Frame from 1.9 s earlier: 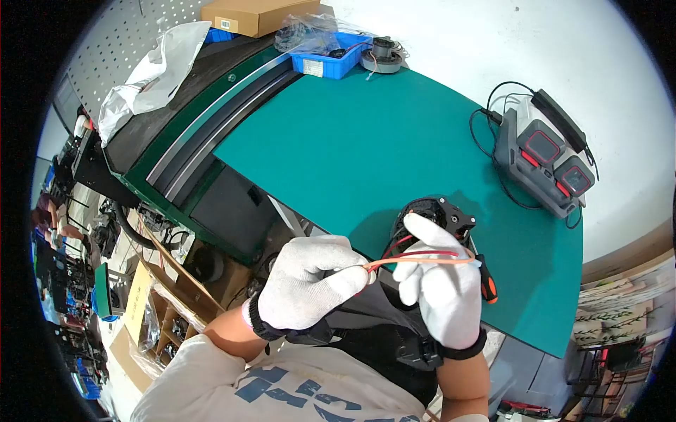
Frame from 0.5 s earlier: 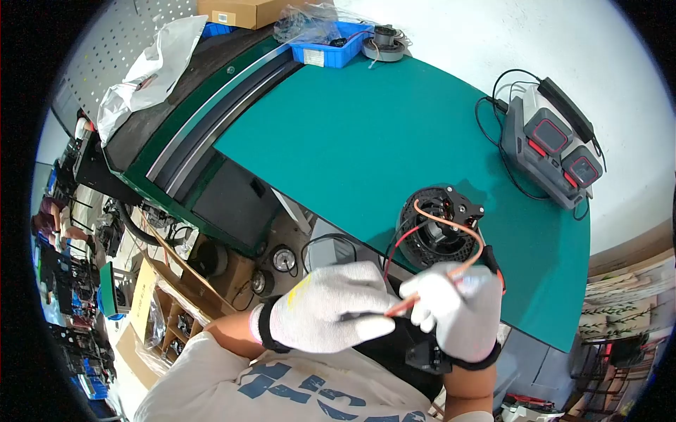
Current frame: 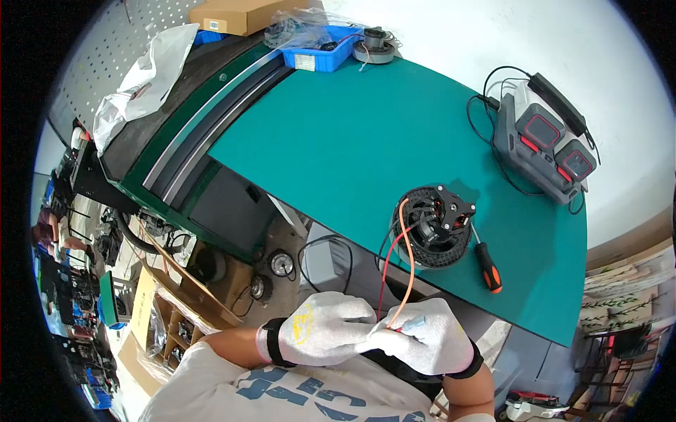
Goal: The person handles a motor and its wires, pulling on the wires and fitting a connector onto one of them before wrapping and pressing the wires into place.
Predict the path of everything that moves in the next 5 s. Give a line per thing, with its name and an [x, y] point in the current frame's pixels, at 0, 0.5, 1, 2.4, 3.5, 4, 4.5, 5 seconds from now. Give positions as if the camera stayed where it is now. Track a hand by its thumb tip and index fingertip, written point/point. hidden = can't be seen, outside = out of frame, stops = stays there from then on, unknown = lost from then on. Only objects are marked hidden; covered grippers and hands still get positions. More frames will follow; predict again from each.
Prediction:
orange wire with connector: [411, 264] [416, 250] [414, 239] [407, 231] [388, 233] [379, 235] [397, 238] [409, 244]
red wire with connector: [383, 274] [387, 269] [384, 307] [383, 294] [381, 289] [380, 289] [395, 266] [382, 257]
left hand: [368, 343]/[381, 339] [374, 346]/[379, 332] [379, 336]/[389, 320] [375, 322]/[386, 300] [372, 308]/[384, 301] [373, 308]/[382, 304] [368, 302]/[375, 302] [366, 309]/[369, 307]
right hand: [378, 350]/[370, 336] [377, 309]/[376, 330] [382, 286]/[374, 298] [378, 271]/[387, 281] [372, 260]/[387, 276] [368, 258]/[385, 276] [376, 280]/[379, 278] [373, 299]/[377, 294]

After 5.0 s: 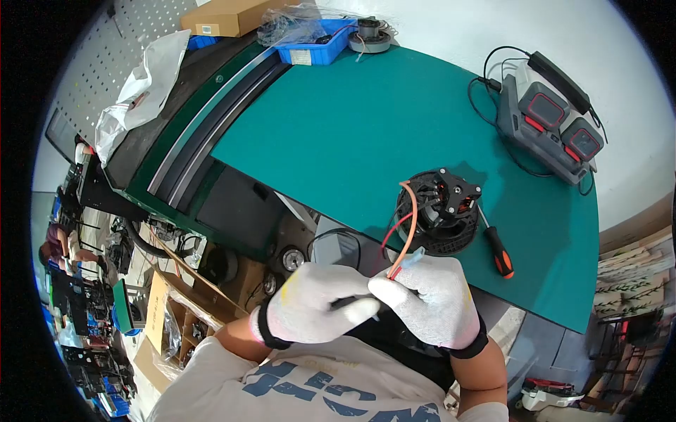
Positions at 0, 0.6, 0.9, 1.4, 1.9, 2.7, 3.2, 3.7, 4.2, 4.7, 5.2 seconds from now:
orange wire with connector: [412, 230] [360, 225] [342, 209] [322, 202] [315, 205] [322, 202] [319, 201] [317, 195] [319, 202] [321, 209] [325, 206]
red wire with connector: [384, 245] [397, 252] [398, 263] [390, 294] [398, 298] [387, 277] [387, 278] [387, 274] [385, 290] [401, 296] [417, 305]
left hand: [371, 299]/[374, 297] [372, 279]/[372, 272] [354, 273]/[363, 276] [306, 260]/[331, 269] [307, 250]/[325, 264] [314, 252]/[332, 262] [319, 244]/[332, 256] [321, 229]/[336, 236] [322, 248]/[339, 256] [331, 258]/[346, 260] [330, 261]/[347, 264]
right hand: [377, 289]/[381, 284] [363, 301]/[380, 301] [367, 307]/[376, 297] [396, 274]/[408, 250] [397, 289]/[393, 263] [423, 257]/[415, 235] [424, 189]/[411, 168] [419, 196]/[417, 174] [380, 271]/[393, 252] [398, 270]/[389, 268] [423, 273]/[396, 264]

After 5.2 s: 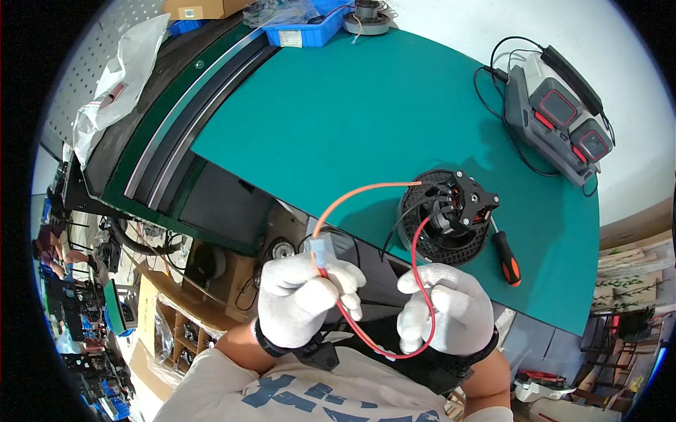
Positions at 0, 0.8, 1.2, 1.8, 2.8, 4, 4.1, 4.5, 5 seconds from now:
black electric motor: [446, 215] [466, 214] [462, 218] stops
orange wire with connector: [321, 219] [344, 221] [334, 222] [326, 217] [329, 225] [330, 227] [330, 227] [328, 226] [346, 237]
red wire with connector: [431, 334] [431, 321] [417, 324] [407, 319] [402, 320] [402, 323] [402, 323] [406, 324] [449, 305]
left hand: [331, 288]/[350, 288] [354, 277]/[364, 283] [354, 282]/[364, 287] [346, 274]/[355, 281] [342, 276]/[348, 284] [343, 278]/[352, 283] [343, 279]/[352, 283] [340, 280]/[349, 285] [362, 298]/[367, 301]
right hand: [436, 296]/[406, 286] [434, 306]/[446, 269] [410, 313]/[423, 276] [403, 314]/[417, 283] [396, 315]/[409, 284] [400, 316]/[410, 283] [398, 318]/[409, 283] [402, 318]/[410, 281] [468, 294]/[455, 260]

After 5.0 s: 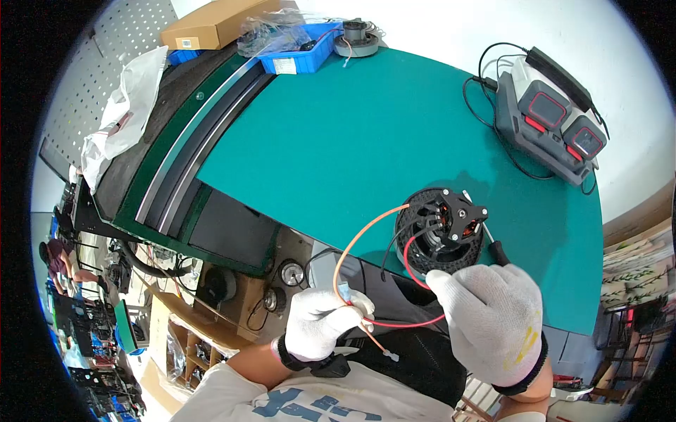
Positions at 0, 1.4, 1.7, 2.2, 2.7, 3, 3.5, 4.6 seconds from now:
black electric motor: [441, 230] [422, 239] [423, 244] [418, 250] [418, 250] [421, 250] [423, 250] [435, 238]
orange wire with connector: [341, 258] [345, 242] [330, 236] [321, 203] [353, 236] [353, 243] [354, 248] [344, 239]
red wire with connector: [438, 318] [414, 266] [416, 274] [409, 280] [395, 277] [399, 263] [398, 259] [385, 277]
left hand: [358, 313]/[363, 317] [360, 299]/[371, 297] [349, 281]/[362, 285] [349, 239]/[362, 244] [373, 234]/[377, 222] [372, 228]/[371, 212] [370, 229]/[372, 211] [322, 285]/[331, 284]
right hand: [454, 306]/[437, 275] [410, 203]/[415, 197] [413, 221]/[415, 197] [407, 227]/[408, 208] [406, 223]/[399, 208] [411, 226]/[403, 201] [412, 229]/[404, 201] [433, 242]/[459, 188]

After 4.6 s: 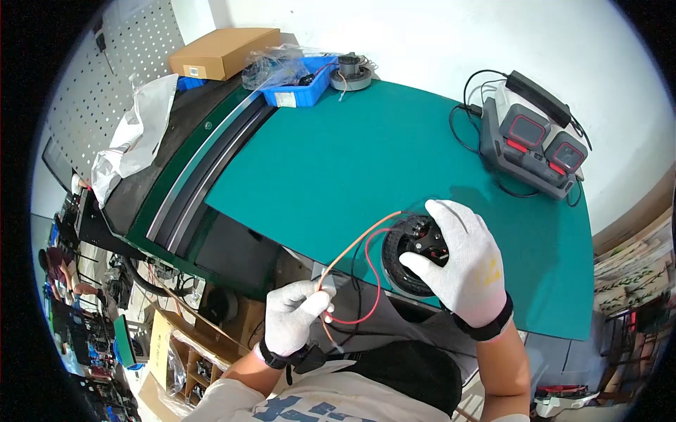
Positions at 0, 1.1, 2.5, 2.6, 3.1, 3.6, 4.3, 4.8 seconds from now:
black electric motor: [419, 252] [444, 261] [433, 270] [431, 269] [427, 272] [428, 267] stops
orange wire with connector: [341, 256] [447, 280] [419, 282] [417, 284] [395, 304] [364, 287] [400, 286] [400, 286]
red wire with connector: [378, 289] [431, 288] [409, 305] [408, 307] [392, 319] [367, 303] [396, 316] [394, 305]
left hand: [322, 297]/[330, 296] [402, 291]/[406, 287] [402, 292]/[390, 320] [403, 295]/[390, 323] [382, 327]/[371, 344] [324, 332]/[318, 316] [314, 316]/[309, 290] [396, 318]/[393, 307]
right hand: [417, 255]/[437, 207] [408, 317]/[419, 294] [418, 243]/[432, 234] [418, 243]/[431, 235] [408, 246]/[421, 238] [416, 240]/[430, 233] stops

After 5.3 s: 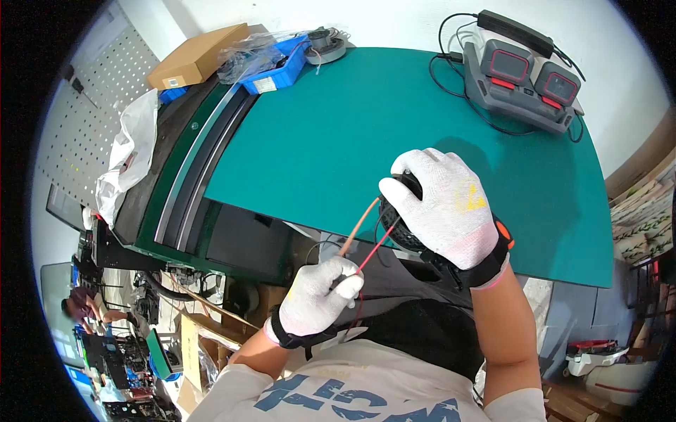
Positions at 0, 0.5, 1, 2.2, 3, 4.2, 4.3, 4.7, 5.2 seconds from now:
orange wire with connector: [352, 236] [359, 238] [359, 238] [362, 235] [340, 245] [351, 256] [351, 259] [343, 263] [355, 248]
red wire with connector: [362, 266] [350, 280] [356, 282] [357, 272] stops
left hand: [358, 280]/[356, 281] [333, 310]/[328, 305] [313, 341]/[313, 334] [350, 249]/[361, 238] [354, 220]/[339, 254] [311, 303]/[304, 317] [313, 311]/[316, 314] [292, 328]/[300, 322] [312, 271]/[326, 254]

